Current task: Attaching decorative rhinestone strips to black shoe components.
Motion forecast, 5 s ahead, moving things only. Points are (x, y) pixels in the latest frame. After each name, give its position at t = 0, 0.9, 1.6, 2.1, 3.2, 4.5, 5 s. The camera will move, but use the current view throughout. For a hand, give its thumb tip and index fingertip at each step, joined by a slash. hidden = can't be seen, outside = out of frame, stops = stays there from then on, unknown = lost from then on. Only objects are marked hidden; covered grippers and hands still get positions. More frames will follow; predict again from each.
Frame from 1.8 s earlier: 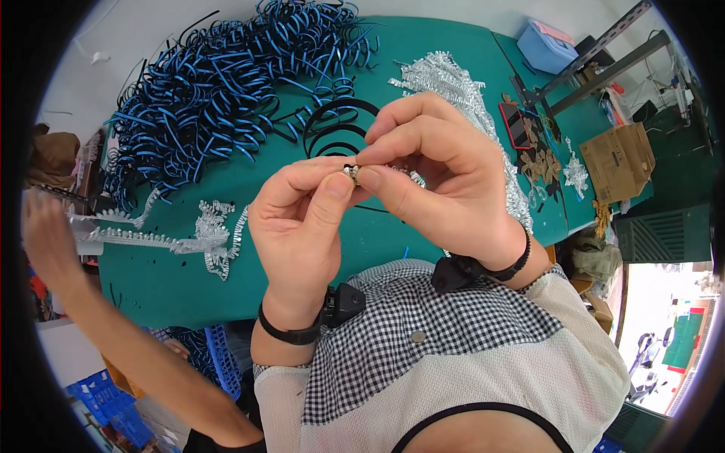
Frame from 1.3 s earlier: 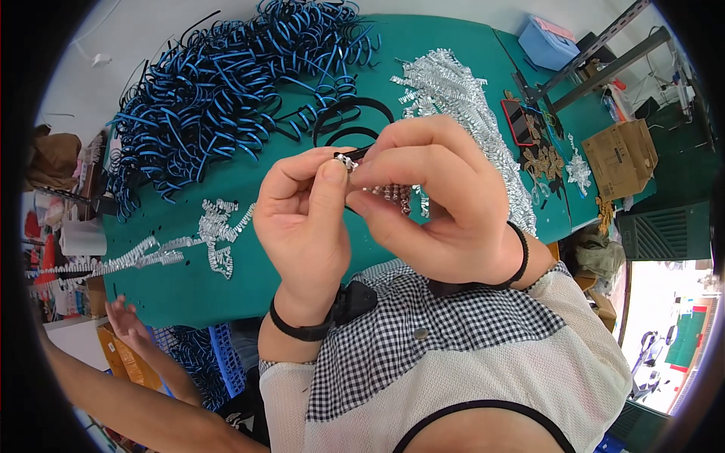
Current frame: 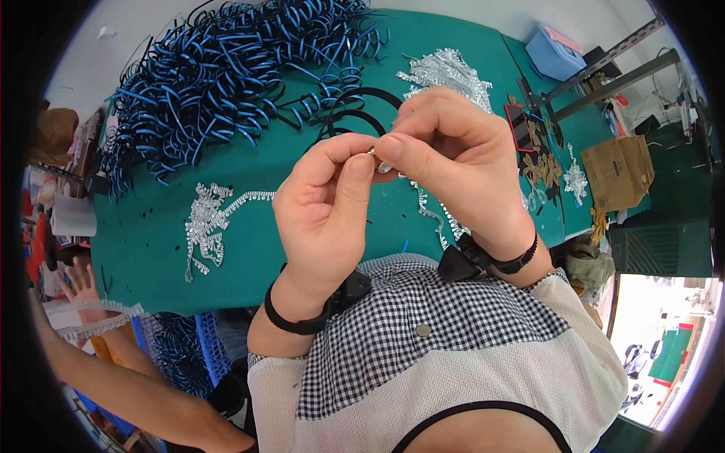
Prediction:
black spiral shoe strap: (357, 113) (341, 120) (346, 130) (336, 118) (371, 129) (397, 174) (391, 194)
silver rhinestone strip: (387, 168) (366, 162) (383, 177) (368, 162) (387, 160) (405, 146) (405, 176)
left hand: (365, 159)/(374, 138) (328, 152)/(335, 136) (366, 174)/(359, 151) (298, 156)/(303, 136) (261, 155)/(286, 130) (288, 97)/(313, 87) (345, 126)/(366, 143)
right hand: (383, 151)/(393, 145) (429, 133)/(420, 118) (379, 160)/(379, 155) (388, 163)/(384, 140) (425, 167)/(430, 146) (440, 145)/(433, 143) (446, 168)/(438, 165)

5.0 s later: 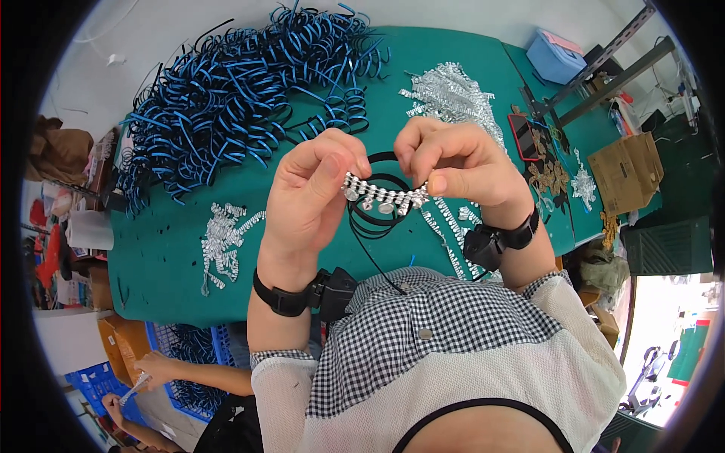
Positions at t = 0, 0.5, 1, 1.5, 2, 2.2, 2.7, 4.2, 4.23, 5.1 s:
black spiral shoe strap: (378, 215) (387, 201) (328, 203) (354, 213) (357, 228) (391, 205) (430, 187) (518, 217) (519, 221) (540, 243)
silver rhinestone strip: (391, 198) (364, 169) (388, 179) (403, 190) (407, 202) (436, 191) (465, 176) (523, 203) (523, 204) (537, 231)
left hand: (334, 156)/(354, 170) (358, 175)/(371, 131) (291, 190)/(292, 172) (329, 189)/(331, 180) (320, 204)/(327, 191) (361, 186)/(367, 172) (406, 173)/(412, 159) (470, 255)/(479, 228) (470, 259)/(480, 231) (500, 283)/(500, 254)
right hand: (429, 188)/(422, 186) (379, 172)/(379, 166) (391, 398)/(404, 367) (511, 425)/(503, 396) (369, 436)/(364, 420) (404, 450)/(401, 431) (529, 352)/(528, 328) (549, 192)/(547, 179) (548, 193)/(546, 180) (559, 222)/(553, 208)

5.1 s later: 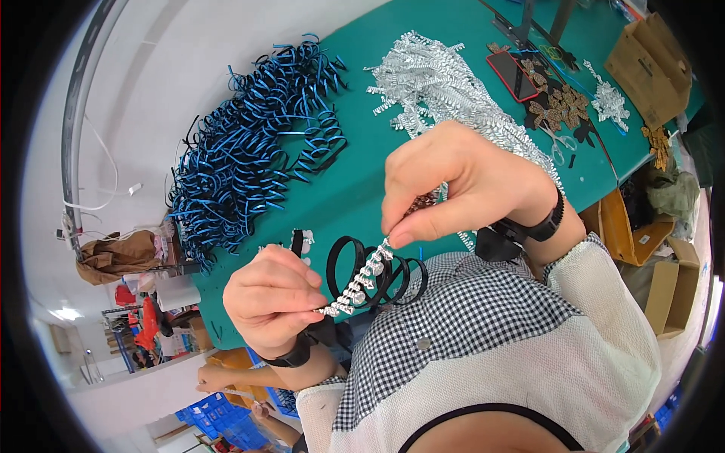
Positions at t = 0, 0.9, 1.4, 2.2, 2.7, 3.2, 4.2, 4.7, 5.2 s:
black spiral shoe strap: (379, 277) (364, 249) (333, 281) (317, 287) (351, 299) (346, 300) (338, 298) (309, 310) (292, 338)
silver rhinestone strip: (372, 266) (355, 224) (366, 227) (364, 221) (402, 228) (398, 231) (388, 258) (355, 188) (321, 271)
left hand: (330, 321)/(316, 299) (335, 256)/(321, 212) (314, 283)/(311, 278) (305, 288)/(303, 283) (343, 301)/(341, 295) (347, 332)/(343, 319) (323, 312)/(315, 301) (273, 325)/(267, 316) (275, 353)/(266, 339)
right hand: (405, 247)/(398, 231) (353, 241)/(356, 231) (391, 195)/(382, 187) (405, 179)/(397, 170) (396, 132)/(392, 130) (394, 165)/(386, 157) (448, 183)/(447, 179) (399, 102)/(395, 100) (357, 173)/(354, 168)

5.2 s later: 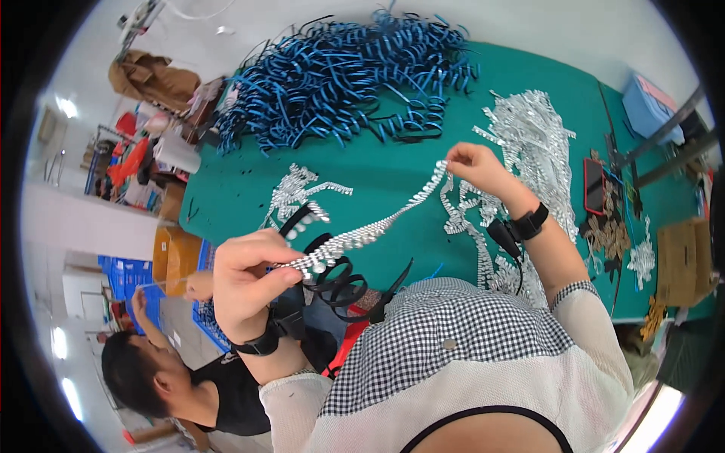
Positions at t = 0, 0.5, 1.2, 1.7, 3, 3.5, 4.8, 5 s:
black spiral shoe strap: (331, 272) (359, 259) (367, 233) (383, 241) (414, 273) (389, 261) (379, 214) (382, 209)
silver rhinestone strip: (379, 226) (372, 239) (407, 249) (420, 250) (411, 253) (384, 216) (415, 203) (416, 221)
left hand: (301, 277)/(299, 257) (342, 265)/(341, 243) (350, 251)/(348, 228) (357, 295)/(353, 257) (348, 293)/(355, 256) (340, 182)/(358, 177) (359, 211)/(360, 191) (357, 227)/(357, 195)
right hand: (449, 167)/(446, 161) (394, 242)/(384, 223) (463, 261)/(467, 250) (473, 244)/(469, 235) (444, 232)/(427, 217) (420, 210)/(407, 212) (460, 213)/(457, 205) (477, 233)/(479, 222)

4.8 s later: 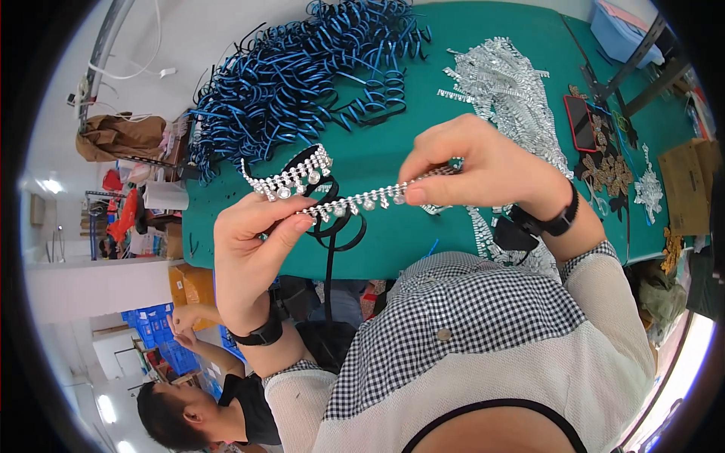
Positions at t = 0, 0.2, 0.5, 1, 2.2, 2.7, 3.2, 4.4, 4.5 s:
black spiral shoe strap: (331, 221) (331, 215) (334, 209) (352, 239) (365, 203) (370, 227) (341, 219) (368, 255) (369, 259)
silver rhinestone strip: (362, 200) (361, 224) (351, 256) (369, 241) (344, 170) (338, 194) (355, 244) (343, 233) (336, 226)
left hand: (309, 224)/(305, 203) (310, 240)/(301, 209) (314, 249)/(297, 212) (323, 291)/(302, 261) (304, 199)/(297, 175) (351, 215)/(344, 185) (320, 245)/(314, 218) (280, 231)/(299, 199) (268, 204)/(289, 178)
right hand: (412, 200)/(410, 191) (426, 224)/(428, 210) (437, 284)/(443, 273) (437, 208)/(430, 197) (372, 185)/(373, 179) (370, 202)/(371, 191) (437, 273)/(446, 253) (390, 213)/(369, 202) (385, 214)/(369, 209)

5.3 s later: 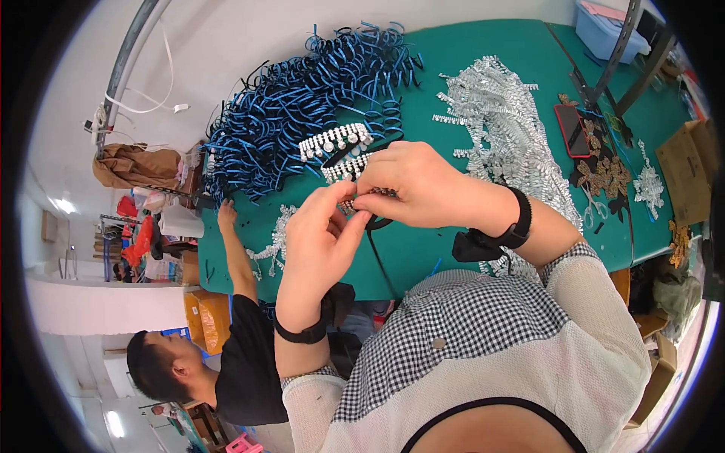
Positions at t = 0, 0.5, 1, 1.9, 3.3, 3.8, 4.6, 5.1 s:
black spiral shoe strap: (351, 164) (324, 213) (318, 226) (355, 267) (333, 222) (332, 231) (350, 233) (365, 200)
silver rhinestone strip: (343, 172) (346, 219) (348, 236) (326, 225) (349, 223) (355, 246) (338, 224) (354, 199)
left hand: (362, 215)/(354, 187) (314, 241)/(309, 218) (311, 265)/(294, 239) (316, 249)/(307, 216) (326, 244)/(318, 224) (325, 265)/(311, 245) (336, 270)/(338, 247) (329, 218)/(340, 198)
right hand: (366, 203)/(367, 193) (406, 225)/(404, 213) (425, 220)/(430, 208) (368, 214)/(348, 211) (405, 219)/(406, 210) (451, 224)/(458, 214) (399, 224)/(382, 220) (394, 209)/(382, 205)

